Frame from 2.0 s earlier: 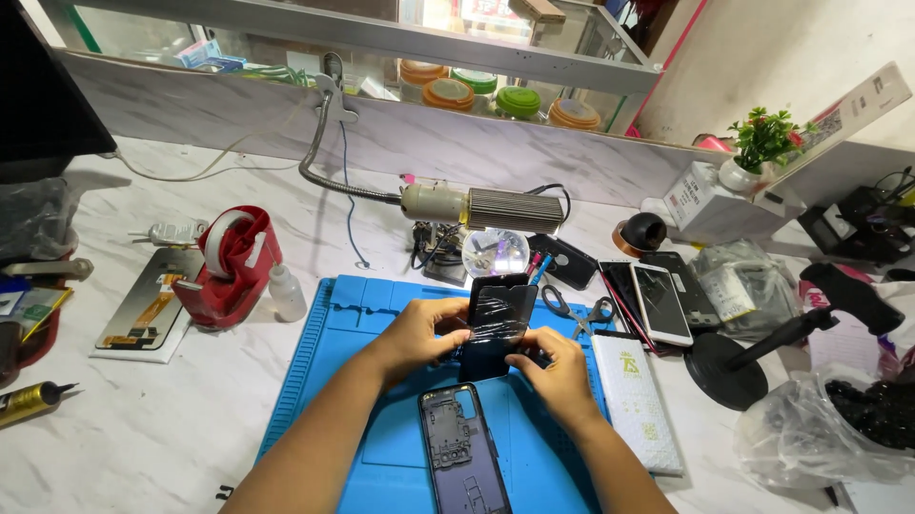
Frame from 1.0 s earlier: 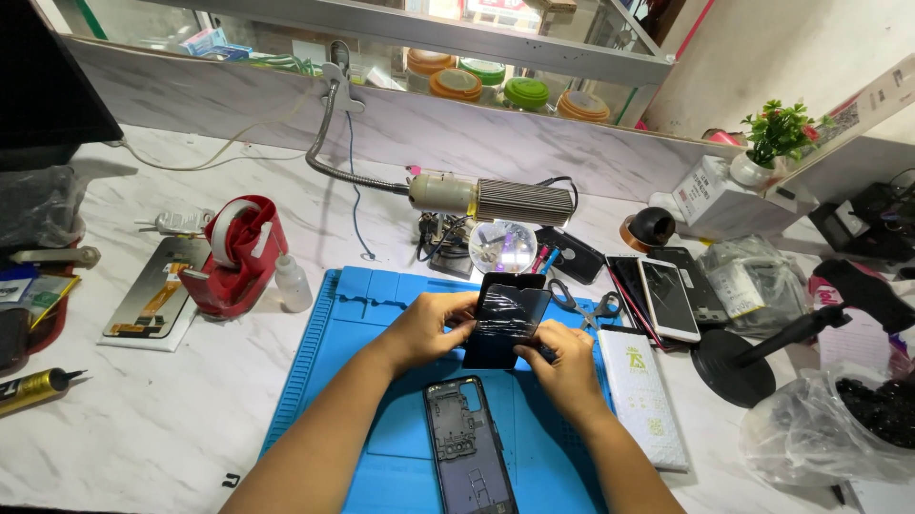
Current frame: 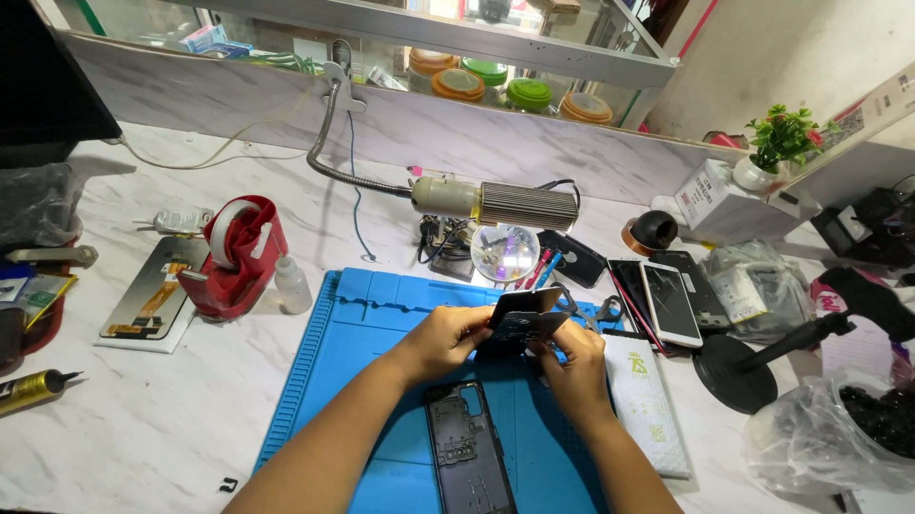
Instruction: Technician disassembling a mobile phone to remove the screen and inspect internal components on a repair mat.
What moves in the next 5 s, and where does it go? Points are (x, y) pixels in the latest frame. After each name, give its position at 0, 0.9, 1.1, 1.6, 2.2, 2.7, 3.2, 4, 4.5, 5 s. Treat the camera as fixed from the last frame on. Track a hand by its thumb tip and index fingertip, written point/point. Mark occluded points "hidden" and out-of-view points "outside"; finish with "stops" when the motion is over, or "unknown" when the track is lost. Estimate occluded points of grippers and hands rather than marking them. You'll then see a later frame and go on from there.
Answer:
black phone display panel: (523, 327) (509, 311) (490, 302) stops
cracked clear glass screen protector: (523, 306) (509, 316) (491, 304) stops
gold smartphone with cartoon wallpaper: hidden hidden hidden hidden hidden hidden outside outside (673, 51) (612, 170)
left hand: (488, 335)/(507, 319) (482, 315)/(492, 300) (463, 297)/(472, 284) (457, 292)/(468, 285) (454, 279)/(439, 298) (446, 270)/(425, 298) (449, 274)/(424, 300) (454, 280)/(430, 304) (458, 282)/(431, 306) (463, 307)/(511, 356)
right hand: (531, 341)/(532, 337) (541, 336)/(553, 319) (560, 326)/(577, 311) (562, 323)/(570, 317) (598, 316)/(611, 303) (602, 263)/(631, 237) (666, 140)/(697, 117) (711, 77)/(677, 79) (711, 98)/(697, 88) (718, 189)/(693, 137)

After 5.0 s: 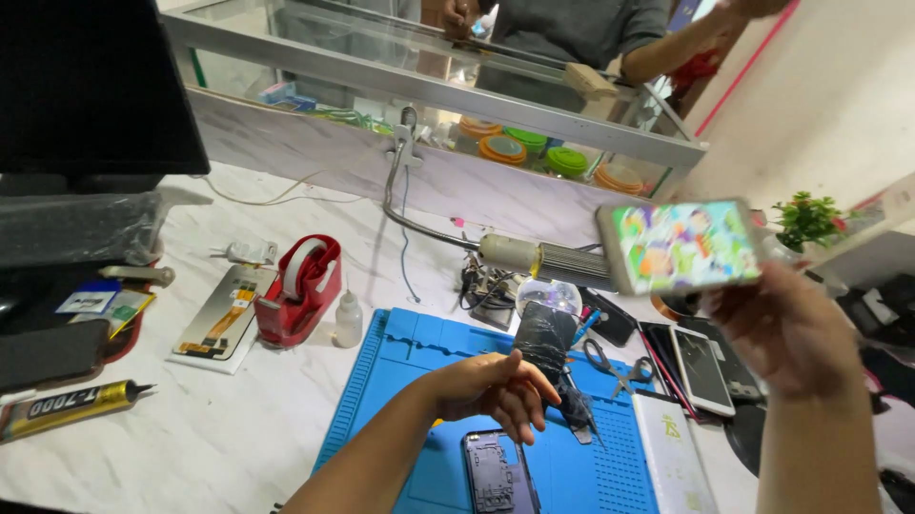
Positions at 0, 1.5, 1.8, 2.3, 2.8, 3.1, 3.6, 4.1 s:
gold smartphone with cartoon wallpaper: (679, 247) (543, 381) (543, 382) (544, 382) (541, 373) (523, 377) (381, 393) hidden
left hand: (520, 352)/(557, 403) (497, 333)/(563, 372) (497, 333)/(564, 373) (509, 438)/(510, 337) (504, 321)/(556, 423) (558, 406)/(534, 381) (304, 383)/(412, 425) (542, 400)/(538, 394)
right hand: (756, 265)/(729, 217) (596, 384)/(581, 372) (594, 384)/(578, 370) (598, 381)/(578, 373) (601, 371)/(572, 374) (582, 377)/(553, 380) (562, 391)/(547, 396) (544, 400)/(531, 408)

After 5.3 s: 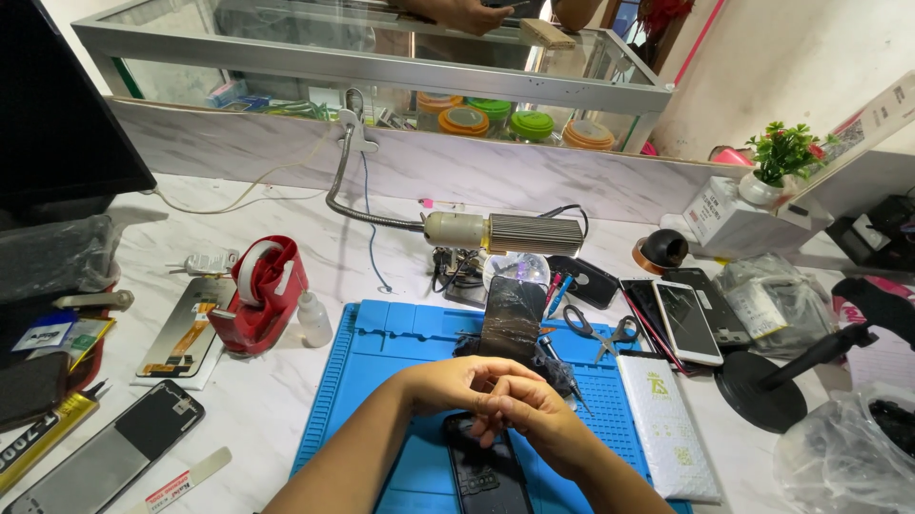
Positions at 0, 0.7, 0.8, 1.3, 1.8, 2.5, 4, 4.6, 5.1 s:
black phone display panel: (510, 323) (510, 323) (510, 323) (513, 341) (518, 337) (517, 336) (528, 332) stops
thin dark plastic prying strip: (550, 371) (550, 371) (550, 371) (541, 368) (543, 364) (538, 359) (541, 362) (541, 362) (525, 361)
left hand: (511, 408)/(546, 386) (470, 315)/(475, 315) (475, 327)/(479, 312) (476, 364)/(479, 349) (475, 353)/(480, 343) (474, 348)/(478, 346) (481, 358)/(469, 368) stops
right hand: (489, 403)/(501, 424) (556, 343)/(551, 341) (552, 342)/(562, 326) (534, 382)/(537, 376) (537, 373)/(542, 371) (532, 366)/(539, 371) (536, 369)/(545, 379) (536, 370)/(547, 382) (534, 375)/(550, 386)

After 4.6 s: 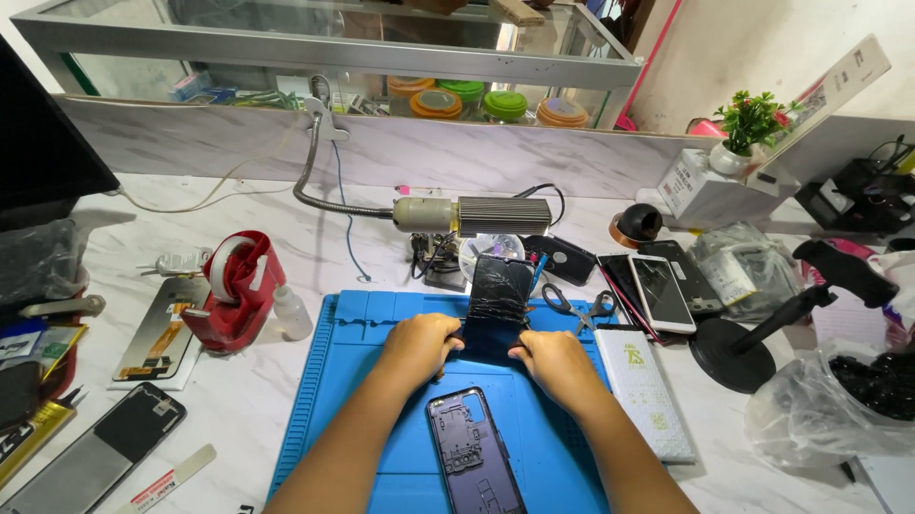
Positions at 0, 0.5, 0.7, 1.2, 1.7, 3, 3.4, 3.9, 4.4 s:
black phone display panel: (496, 310) (495, 310) (496, 311) (492, 310) (488, 312) (479, 313) (477, 310) (483, 310) (489, 309)
cracked clear glass screen protector: (496, 310) (495, 310) (496, 311) (492, 310) (488, 312) (479, 313) (477, 310) (483, 310) (489, 309)
thin dark plastic prying strip: (518, 340) (502, 340) (495, 340) (479, 340) (478, 339) (469, 342) (468, 340) hidden hidden
left hand: (459, 345)/(451, 350) (457, 343)/(454, 345) (458, 344)/(454, 344) (453, 322)/(463, 315) (452, 320)/(463, 316) (452, 310)/(456, 315) (449, 308)/(455, 313) (445, 338)/(448, 334) (451, 335)/(454, 333)

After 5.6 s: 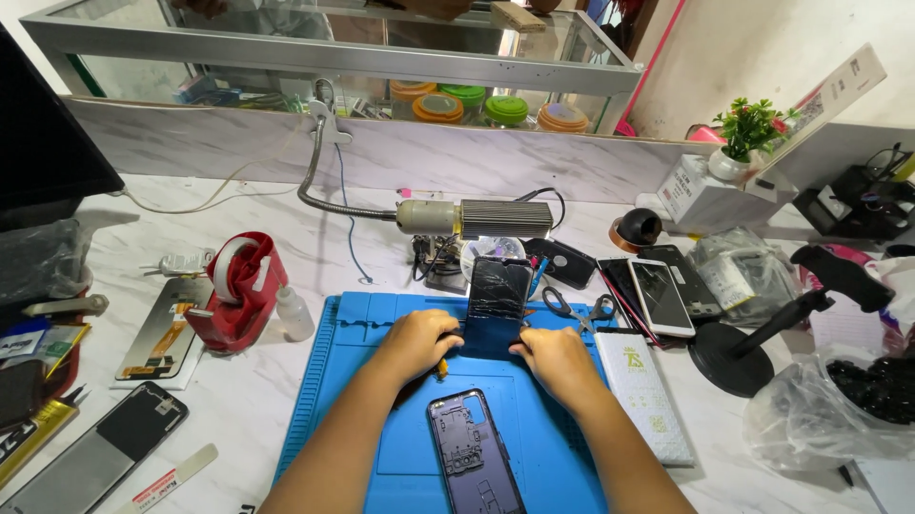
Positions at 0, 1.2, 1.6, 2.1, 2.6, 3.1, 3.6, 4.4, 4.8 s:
black phone display panel: (496, 307) (494, 307) (488, 317) (488, 321) (486, 318) (465, 336) (464, 336) (462, 330) (460, 327)
cracked clear glass screen protector: (496, 307) (494, 307) (488, 317) (488, 321) (486, 318) (468, 329) stops
left hand: (459, 338)/(461, 336) (459, 323)/(464, 317) (458, 327)/(467, 326) (461, 334)/(471, 328) (462, 337)/(471, 330) (433, 292)/(510, 321) (434, 284)/(493, 321) (437, 282)/(480, 322) (436, 279)/(481, 314)
right hand: (514, 346)/(529, 356) (503, 355)/(521, 356) (503, 353)/(511, 349) (505, 350)/(511, 351) (498, 356)/(499, 353) (482, 371)/(495, 382) (475, 369)/(495, 384) (476, 366)/(496, 384) (476, 365)/(489, 381)

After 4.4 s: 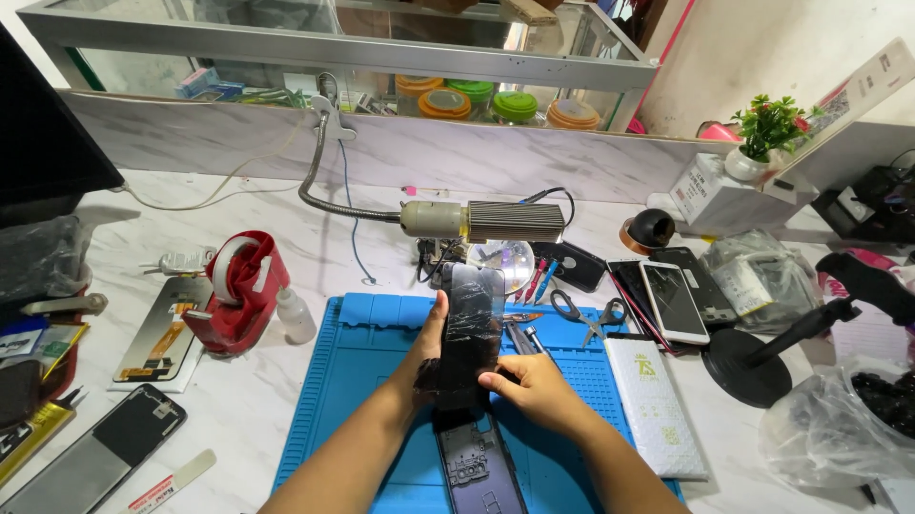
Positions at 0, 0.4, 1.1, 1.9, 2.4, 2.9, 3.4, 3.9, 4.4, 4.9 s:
black phone display panel: (466, 340) (464, 335) (458, 332) (441, 324) (423, 316) (432, 317) (463, 326) (464, 333) (459, 336) (466, 344)
cracked clear glass screen protector: (473, 334) (471, 331) (470, 329) (444, 324) (425, 315) (441, 314) (484, 323) (578, 281) (519, 308) (489, 339)
thin dark plastic prying strip: (427, 376) (427, 372) (420, 371) (414, 354) (405, 402) (507, 322) (517, 341) (527, 361) (527, 361) hidden
left hand: (441, 289)/(485, 332) (440, 286)/(486, 323) (436, 290)/(489, 317) (397, 287)/(466, 296) (376, 301)/(417, 272) (432, 299)/(423, 304) (491, 320)/(486, 299) (426, 293)/(482, 300) (438, 295)/(479, 303) (493, 333)/(491, 317)
right hand: (480, 376)/(501, 394) (481, 375)/(494, 391) (483, 378)/(509, 394) (485, 377)/(497, 396) (450, 412)/(472, 431) (534, 340)/(529, 330) (505, 343)/(512, 334) (595, 306)/(591, 313) (537, 324)/(540, 332) (501, 341)/(512, 363)

